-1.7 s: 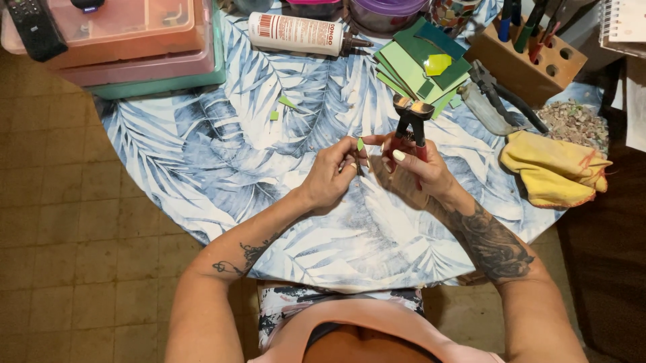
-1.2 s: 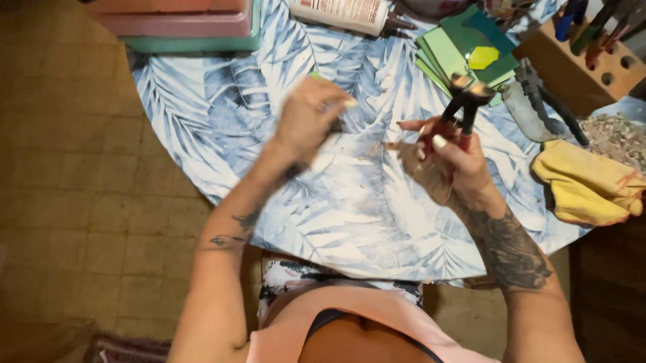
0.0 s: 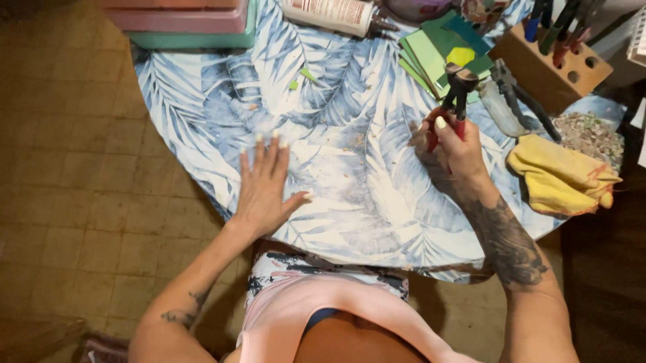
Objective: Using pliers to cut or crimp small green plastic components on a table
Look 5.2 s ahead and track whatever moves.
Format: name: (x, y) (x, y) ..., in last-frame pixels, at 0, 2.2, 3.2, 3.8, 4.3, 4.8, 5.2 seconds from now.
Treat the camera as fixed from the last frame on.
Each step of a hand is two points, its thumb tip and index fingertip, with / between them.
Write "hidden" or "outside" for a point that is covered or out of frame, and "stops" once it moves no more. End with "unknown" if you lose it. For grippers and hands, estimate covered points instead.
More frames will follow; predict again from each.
red-handled nipper pliers: (454, 101) (469, 112) (459, 125) (455, 133) (454, 132) (446, 117) (426, 101)
smartphone with white charging cable: hidden hidden (121, 152) (196, 128) (190, 102) stops
left hand: (308, 191)/(286, 148) outside (224, 194)/(202, 182) (199, 175)/(204, 175) (172, 146)/(192, 141) (271, 104)/(276, 89) (281, 69)/(292, 59)
right hand: (438, 120)/(429, 118) (448, 132)/(440, 121) (440, 139)/(434, 131) (441, 146)/(431, 136) (438, 144)/(431, 134) (429, 132)/(421, 126) (412, 121)/(403, 117)

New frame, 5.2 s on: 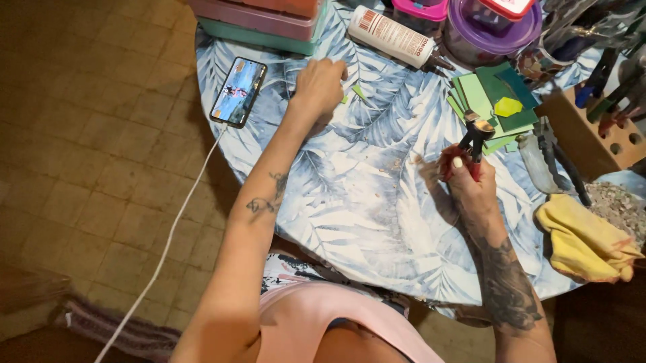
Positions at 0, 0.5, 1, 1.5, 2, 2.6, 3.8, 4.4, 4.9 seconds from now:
red-handled nipper pliers: (471, 143) (473, 149) (468, 122) (506, 124) (510, 126) (507, 125) (507, 126) (508, 125) (500, 126)
small green square piece: (344, 100) (366, 98) (392, 95) hidden hidden hidden hidden hidden hidden
left hand: (332, 83)/(344, 76) (343, 105)/(342, 96) (392, 99)/(395, 86) (326, 106)/(328, 97) (302, 125)/(307, 117) (313, 107)/(305, 106) (396, 113)/(392, 86) (363, 160)/(354, 116) (396, 159)/(410, 141)
right hand: (455, 160)/(444, 153) (447, 167)/(450, 159) (462, 141)/(468, 135) (484, 149)/(487, 143) (485, 150)/(489, 145) (485, 151)/(489, 143) (490, 151)/(494, 152) (487, 152)/(490, 146) (480, 155)/(484, 149)

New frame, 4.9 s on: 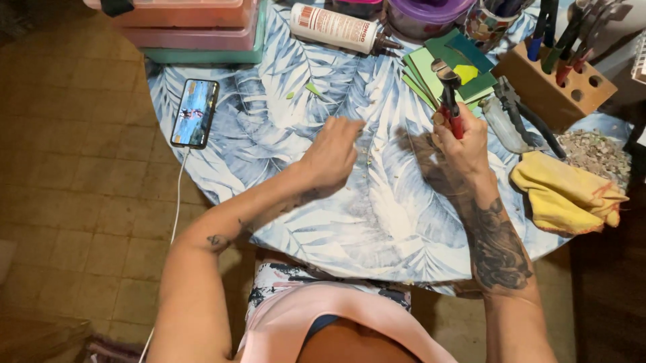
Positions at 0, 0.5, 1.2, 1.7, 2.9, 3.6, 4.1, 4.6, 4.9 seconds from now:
red-handled nipper pliers: (449, 96) (427, 107) (409, 117) (401, 123) (394, 125) (393, 126) (393, 125) (394, 129) (393, 131)
small green square piece: hidden hidden (358, 110) (350, 100) (363, 104) (363, 107) (363, 108) (365, 112) (363, 114)
left hand: (354, 149)/(364, 128) (364, 125)/(369, 96) (351, 104)/(359, 109) (348, 98)/(351, 98) (357, 104)/(360, 97) (355, 106)/(360, 99) (357, 107)/(361, 101) (358, 108)/(362, 105) (358, 115)/(357, 122)
right hand: (436, 129)/(439, 122) (420, 126)/(421, 119) (417, 138)/(416, 122) (416, 146)/(412, 124) (409, 143)/(409, 121) (405, 145)/(406, 122) (406, 146)/(407, 121) (408, 148)/(406, 127) (406, 149)/(405, 128)

